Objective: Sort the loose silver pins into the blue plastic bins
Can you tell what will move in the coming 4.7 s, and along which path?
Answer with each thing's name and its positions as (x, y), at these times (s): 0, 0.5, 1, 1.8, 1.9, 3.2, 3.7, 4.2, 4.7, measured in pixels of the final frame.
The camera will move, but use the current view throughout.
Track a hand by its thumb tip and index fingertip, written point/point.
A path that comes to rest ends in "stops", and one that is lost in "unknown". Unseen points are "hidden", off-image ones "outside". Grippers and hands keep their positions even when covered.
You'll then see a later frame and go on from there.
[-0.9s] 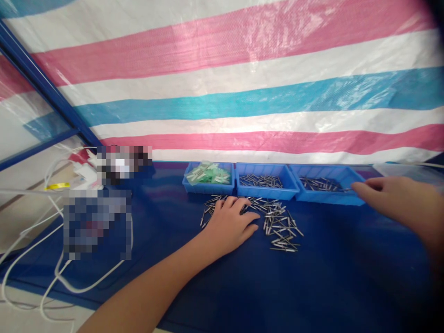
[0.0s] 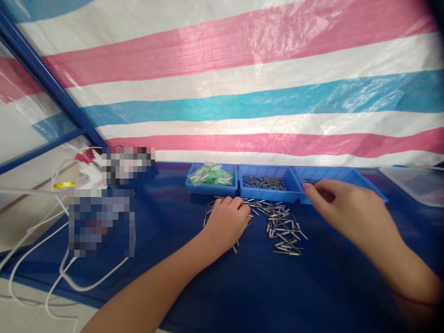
left hand: (250, 219)/(246, 217) (264, 212)/(263, 213) (261, 202)/(259, 202) (264, 206)/(265, 207) (266, 208)/(267, 211) (240, 213)/(237, 215) (266, 209)/(267, 210) (270, 218)/(268, 215) (262, 212)/(256, 210)
right hand: (305, 190)/(318, 201) (266, 212)/(260, 209) (265, 208)/(258, 213) (274, 207)/(275, 207) (274, 208)/(276, 210) (259, 207)/(255, 206) (270, 207)/(268, 205) (269, 213)/(268, 214) (264, 211)/(263, 218)

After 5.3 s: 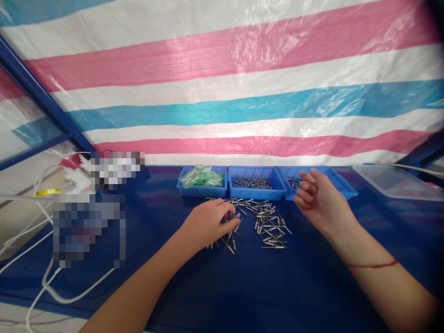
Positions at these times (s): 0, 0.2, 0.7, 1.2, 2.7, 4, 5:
silver pin: hidden hidden hidden (245, 207) (301, 164) hidden hidden
left hand: (241, 223)/(235, 218) (246, 242)/(242, 223) (241, 224)/(239, 222) (247, 214)/(246, 213) (247, 225)/(246, 215) (241, 210)/(241, 203) (242, 207)/(243, 207)

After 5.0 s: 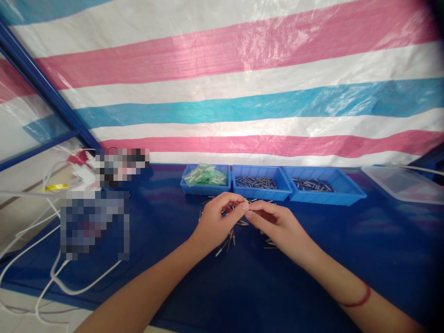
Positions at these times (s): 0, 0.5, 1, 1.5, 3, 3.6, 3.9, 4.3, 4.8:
silver pin: hidden hidden hidden hidden (251, 208) (253, 210) (250, 204) (317, 166) hidden
left hand: (246, 206)/(247, 206) (248, 210)/(249, 207) (246, 225)/(246, 223) (245, 222)/(244, 223) (254, 216)/(256, 217) (254, 217)/(252, 213) (249, 210)/(247, 205) (244, 215)/(246, 214) (229, 254)/(220, 233)
right hand: (246, 215)/(242, 215) (263, 201)/(263, 207) (338, 177)/(343, 174) (299, 184)/(298, 179) (253, 210)/(252, 211) (257, 211)/(253, 212) (254, 207)/(250, 211) (316, 171)/(307, 173) (282, 185)/(276, 191)

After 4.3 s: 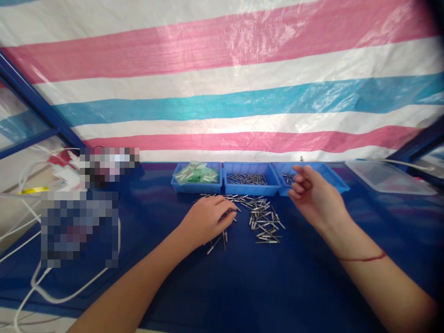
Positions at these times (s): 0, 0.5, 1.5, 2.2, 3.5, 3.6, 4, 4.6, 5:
silver pin: hidden hidden hidden (238, 207) (258, 178) (286, 167) hidden hidden hidden
left hand: (233, 213)/(235, 212) (218, 253)/(209, 232) (220, 214)/(219, 221) (234, 211)/(237, 211) (237, 217)/(236, 201) (237, 224)/(235, 210) (234, 234)/(233, 230) (227, 230)/(227, 228) (222, 221)/(223, 222)
right hand: (301, 167)/(293, 169) (269, 182)/(263, 188) (241, 208)/(238, 213) (242, 209)/(237, 204) (260, 188)/(256, 191) (282, 176)/(278, 177) (288, 176)/(283, 178) (249, 197)/(246, 206) (242, 205)/(242, 217)

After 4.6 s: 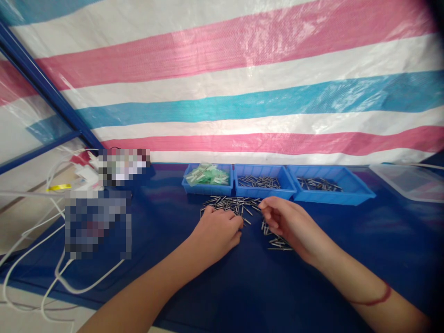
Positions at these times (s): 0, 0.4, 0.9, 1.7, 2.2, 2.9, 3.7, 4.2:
silver pin: hidden hidden (252, 207) (255, 211) (281, 176) hidden hidden hidden
left hand: (240, 233)/(240, 230) (235, 224)/(236, 224) (248, 212)/(252, 209) (258, 218)/(257, 214) (255, 219)/(254, 203) (250, 229)/(249, 222) (248, 209)/(249, 209) (249, 208)/(247, 204)
right hand: (264, 200)/(261, 209) (256, 208)/(256, 220) (260, 204)/(254, 206) (260, 212)/(256, 211) (290, 185)/(281, 191) (299, 182)/(290, 184) (253, 217)/(248, 217) (247, 221)/(241, 220)

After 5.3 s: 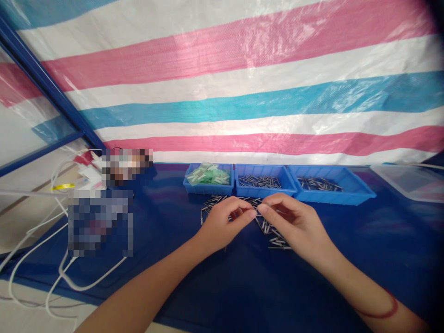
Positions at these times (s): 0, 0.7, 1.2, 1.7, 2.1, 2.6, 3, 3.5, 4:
silver pin: hidden hidden hidden (250, 209) (250, 209) (254, 204) (261, 213) hidden hidden
left hand: (255, 213)/(255, 215) (249, 230)/(247, 229) (243, 217)/(246, 216) (246, 207)/(250, 201) (247, 205)/(249, 204) (247, 206)/(249, 201) (259, 217)/(262, 218) (255, 237)/(256, 224) (250, 225)/(246, 225)
right hand: (261, 209)/(262, 211) (308, 180)/(309, 169) (273, 199)/(270, 193) (255, 211)/(250, 219) (251, 214)/(250, 225) (259, 208)/(254, 205) (264, 208)/(266, 212) (320, 176)/(320, 168) (286, 189)/(283, 181)

